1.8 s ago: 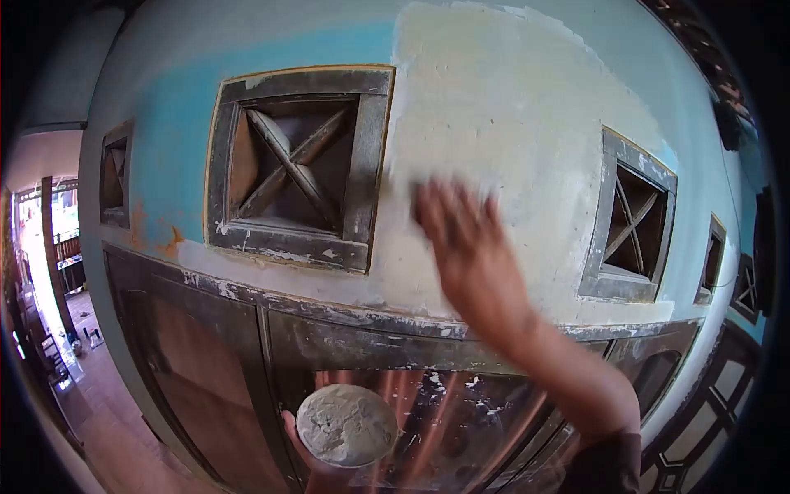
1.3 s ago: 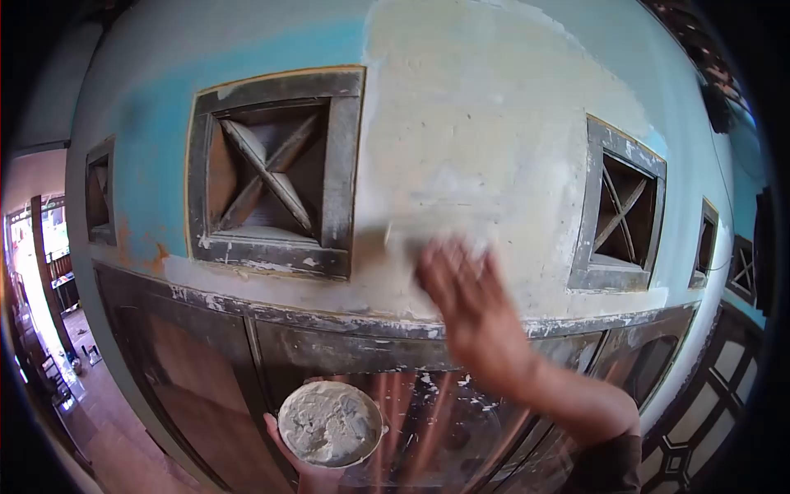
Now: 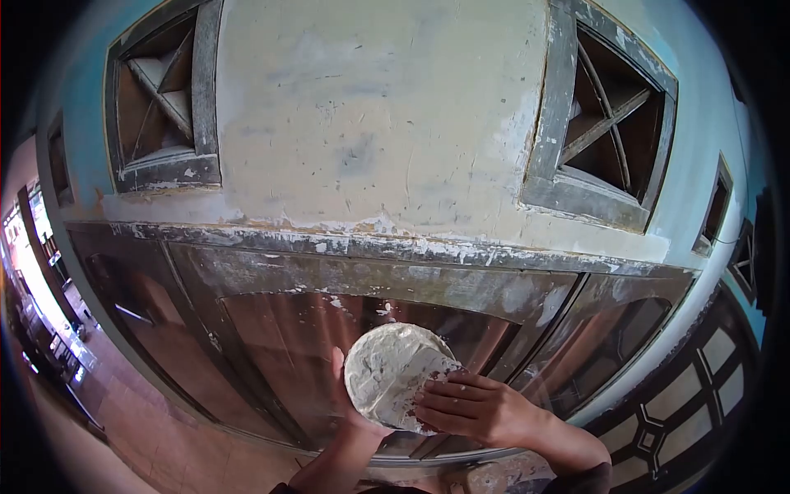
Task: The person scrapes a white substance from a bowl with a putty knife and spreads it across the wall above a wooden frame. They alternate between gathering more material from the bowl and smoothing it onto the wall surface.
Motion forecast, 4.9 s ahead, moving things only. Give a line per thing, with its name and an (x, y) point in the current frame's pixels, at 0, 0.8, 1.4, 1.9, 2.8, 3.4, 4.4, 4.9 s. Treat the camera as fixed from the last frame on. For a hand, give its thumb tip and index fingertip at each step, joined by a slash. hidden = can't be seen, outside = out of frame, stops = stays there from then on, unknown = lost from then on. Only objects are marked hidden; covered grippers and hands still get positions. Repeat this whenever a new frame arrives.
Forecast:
round bowl of white putty: (396, 374) (423, 376) (341, 361) (229, 343) (163, 341) (169, 336) (183, 338) (184, 344)
flat red putty scraper: (420, 389) (493, 344) (448, 189) (343, 59) (326, 42) (337, 36) (336, 15) (310, 78)
left hand: (331, 352)/(395, 331) (355, 351)/(416, 331) (268, 344)/(334, 310) (170, 334)/(209, 291) (120, 345)/(150, 300) (123, 338)/(157, 292) (136, 336)/(173, 294) (134, 346)/(165, 306)
right hand: (451, 426)/(423, 410) (522, 352)/(507, 333) (464, 245)/(459, 200) (328, 118)/(306, 69) (343, 98)/(299, 50) (354, 91)/(308, 43) (363, 74)/(301, 21) (318, 164)/(270, 103)

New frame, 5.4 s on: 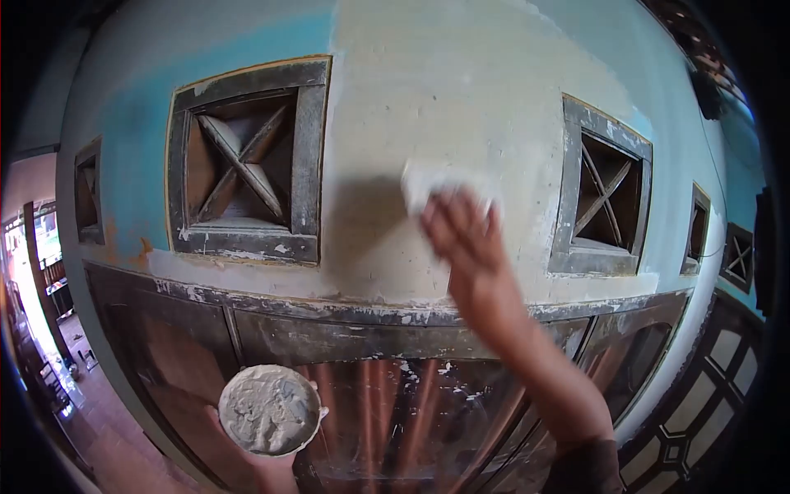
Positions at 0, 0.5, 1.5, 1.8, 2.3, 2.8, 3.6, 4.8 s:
round bowl of white putty: (269, 410) (326, 418) (464, 415) (462, 413) (454, 414) (456, 412) (447, 402) (339, 416)
flat red putty scraper: (451, 195) (453, 370) (489, 413) (489, 412) (486, 421) (507, 396) (561, 317) (467, 237)
left hand: (211, 409)/(257, 369) (259, 408)/(306, 376) (398, 410)/(458, 384) (400, 407)/(457, 380) (393, 404)/(448, 377) (401, 401)/(452, 378) (382, 385)/(429, 360) (267, 404)/(327, 372)
right hand: (457, 258)/(424, 211) (462, 407)/(444, 379) (506, 443)/(486, 423) (513, 444)/(492, 425) (515, 447)/(492, 435) (529, 419)/(519, 401) (571, 345)/(572, 322) (473, 276)/(446, 240)

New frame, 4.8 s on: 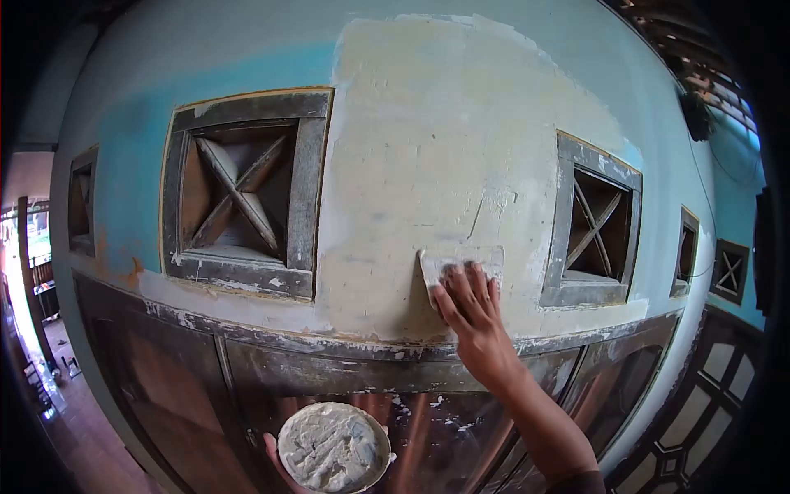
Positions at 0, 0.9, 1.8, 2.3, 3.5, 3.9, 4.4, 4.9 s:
round bowl of white putty: (333, 448) hidden (311, 438) (325, 429) (364, 457) (396, 461) (459, 447) (466, 450)
flat red putty scraper: (462, 275) (513, 209) (480, 310) (487, 307) (508, 228) (495, 394) (479, 457) (493, 453)
right hand: (467, 313)/(441, 279) (518, 254)/(495, 213) (494, 347)/(472, 313) (490, 346)/(476, 308) (494, 275)/(488, 233) (512, 424)/(499, 396) (507, 472)/(484, 461) (520, 467)/(498, 460)

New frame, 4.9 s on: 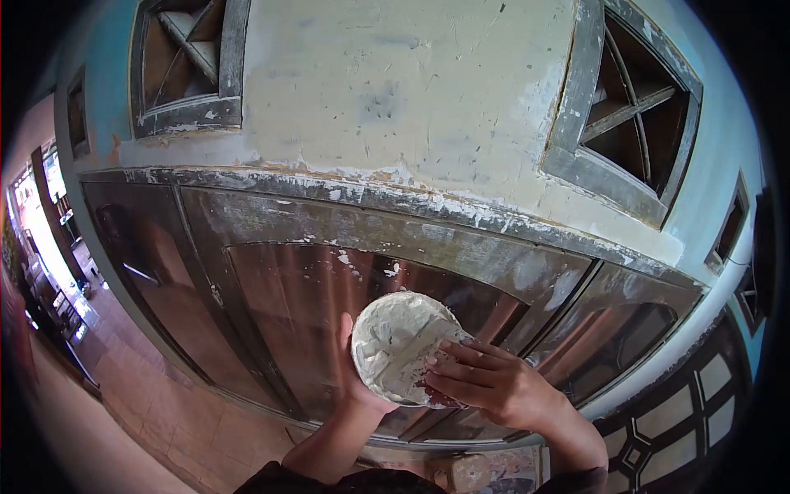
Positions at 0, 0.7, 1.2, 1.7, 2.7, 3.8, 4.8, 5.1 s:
round bowl of white putty: (405, 346) (411, 342) (409, 346) (402, 346) (316, 304) (170, 215) (158, 220) (169, 233)
flat red putty scraper: (428, 364) (440, 362) (448, 368) (447, 368) (555, 161) (506, 74) (507, 100) (519, 101)
left hand: (338, 317)/(403, 300) (345, 314)/(409, 296) (346, 319)/(406, 302) (340, 317)/(402, 302) (244, 265)/(321, 239) (116, 212)/(154, 178) (108, 227)/(143, 181) (117, 234)/(167, 183)
right hand: (459, 399)/(430, 377) (468, 396)/(442, 378) (486, 398)/(454, 382) (485, 393)/(453, 380) (567, 218)/(569, 161) (519, 126)/(494, 64) (509, 148)/(485, 92) (535, 171)/(501, 98)

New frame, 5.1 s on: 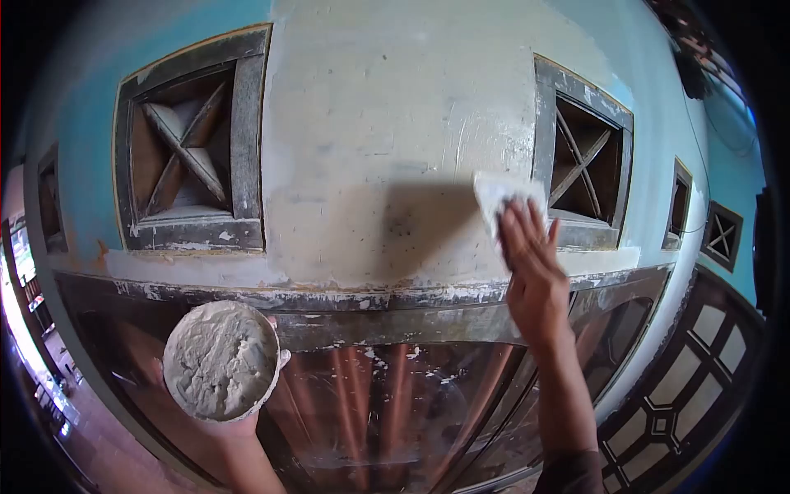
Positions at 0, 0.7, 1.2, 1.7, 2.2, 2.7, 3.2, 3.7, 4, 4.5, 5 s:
round bowl of white putty: (221, 362) (220, 363) (212, 379) (204, 393) (208, 385) (219, 388) (209, 392) (206, 396) (226, 394) (215, 392) (237, 398)
flat red putty scraper: (509, 207) (529, 198) (464, 272) (485, 271) (493, 182) (495, 128) (496, 194) (470, 278) (517, 163) (506, 216) (469, 328)
left hand: (157, 366)/(207, 312) (161, 371)/(209, 315) (153, 385)/(200, 332) (152, 405)/(192, 351) (150, 392)/(171, 354) (149, 400)/(195, 345) (149, 400)/(192, 347) (144, 410)/(186, 361) (162, 398)/(210, 347) (155, 402)/(202, 350) (175, 396)/(228, 348)
right hand: (524, 255)/(498, 211) (528, 243)/(517, 201) (473, 300)/(455, 263) (494, 299)/(476, 264) (497, 220)/(478, 176) (506, 173)/(485, 125) (503, 242)/(487, 194) (488, 311)/(467, 274) (530, 202)/(510, 155) (519, 260)/(503, 216) (473, 356)/(465, 328)

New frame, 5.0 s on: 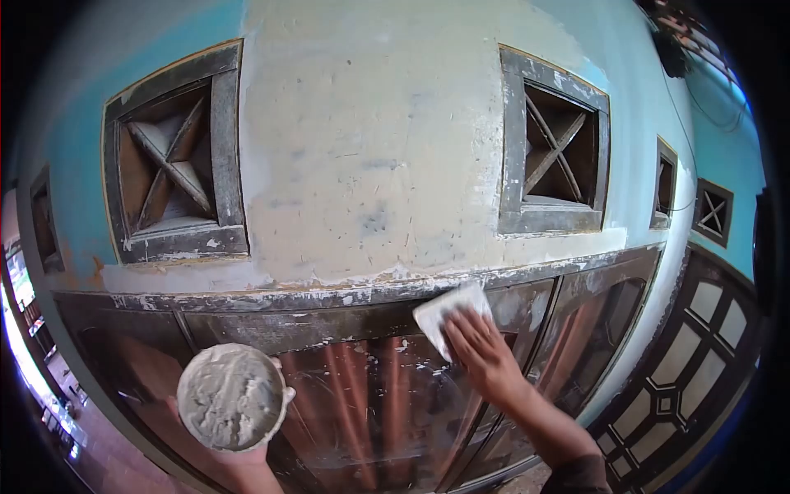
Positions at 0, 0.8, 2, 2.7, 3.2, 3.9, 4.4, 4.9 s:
round bowl of white putty: (232, 398) (413, 393) (451, 388) (453, 391) (469, 391) (463, 393) (430, 386) (364, 382)
flat red putty scraper: (453, 317) (447, 393) (490, 387) (496, 391) (518, 371) (535, 323) (519, 273) (480, 171)
left hand: (174, 399)/(221, 350) (350, 381)/(400, 350) (394, 379)/(435, 347) (396, 382)/(440, 352) (409, 381)/(455, 354) (402, 385)/(446, 356) (373, 370)/(419, 338) (292, 366)/(352, 327)
right hand: (459, 345)/(448, 318) (476, 424)/(452, 406) (515, 412)/(495, 398) (523, 411)/(502, 399) (530, 393)/(522, 374) (552, 344)/(544, 322) (531, 309)/(523, 276) (474, 218)/(468, 171)

